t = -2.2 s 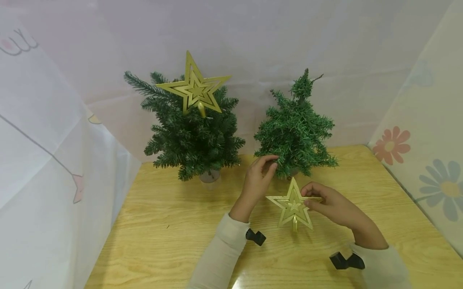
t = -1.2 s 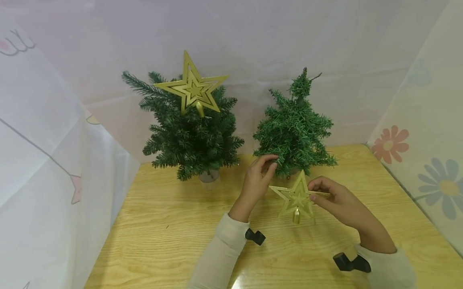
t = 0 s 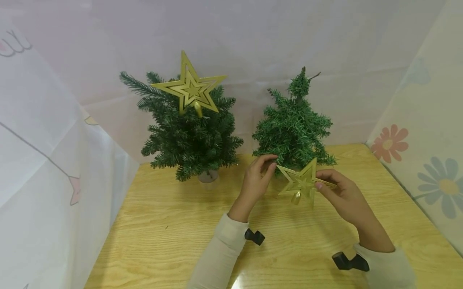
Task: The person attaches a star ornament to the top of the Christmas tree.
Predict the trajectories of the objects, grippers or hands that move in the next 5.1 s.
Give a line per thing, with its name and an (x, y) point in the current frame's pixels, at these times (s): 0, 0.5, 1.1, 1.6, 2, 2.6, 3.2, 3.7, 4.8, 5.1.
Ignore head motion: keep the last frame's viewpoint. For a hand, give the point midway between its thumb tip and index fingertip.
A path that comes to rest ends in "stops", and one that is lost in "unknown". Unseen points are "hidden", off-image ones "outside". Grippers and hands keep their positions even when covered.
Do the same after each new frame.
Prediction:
gold star tree topper: (303, 182) (303, 179) (299, 177) (298, 173) (299, 167) (299, 154) (301, 146) (303, 142) (306, 129) (305, 126)
right hand: (310, 181) (312, 179) (308, 178) (308, 173) (309, 167) (308, 155) (310, 148) (314, 143) (317, 130) (316, 127)

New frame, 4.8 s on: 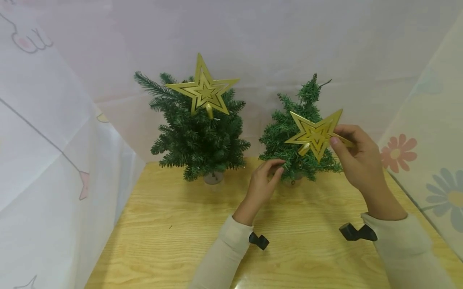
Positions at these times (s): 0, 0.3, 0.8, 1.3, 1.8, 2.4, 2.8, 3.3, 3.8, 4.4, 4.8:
gold star tree topper: (316, 134) (315, 131) (316, 129) (317, 123) (318, 119) (317, 111) (318, 105) (316, 102) (317, 93) (317, 87) (317, 86)
right hand: (327, 136) (326, 133) (325, 130) (327, 124) (327, 119) (328, 112) (328, 105) (326, 101) (328, 94) (330, 87) (329, 86)

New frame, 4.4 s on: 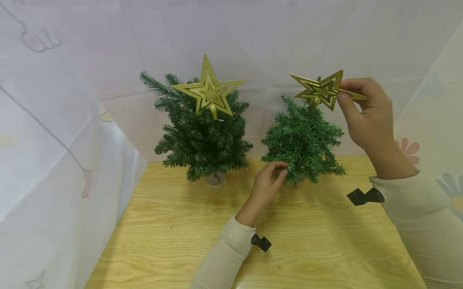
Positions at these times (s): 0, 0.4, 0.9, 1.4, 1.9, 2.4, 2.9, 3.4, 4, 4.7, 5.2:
gold star tree topper: (321, 90) (321, 89) (322, 88) (324, 82) (328, 73) (333, 66) (333, 59) (332, 59) stops
right hand: (334, 89) (334, 89) (335, 88) (338, 83) (340, 72) (344, 63) (344, 57) (342, 57) (343, 57) (341, 52) (339, 51)

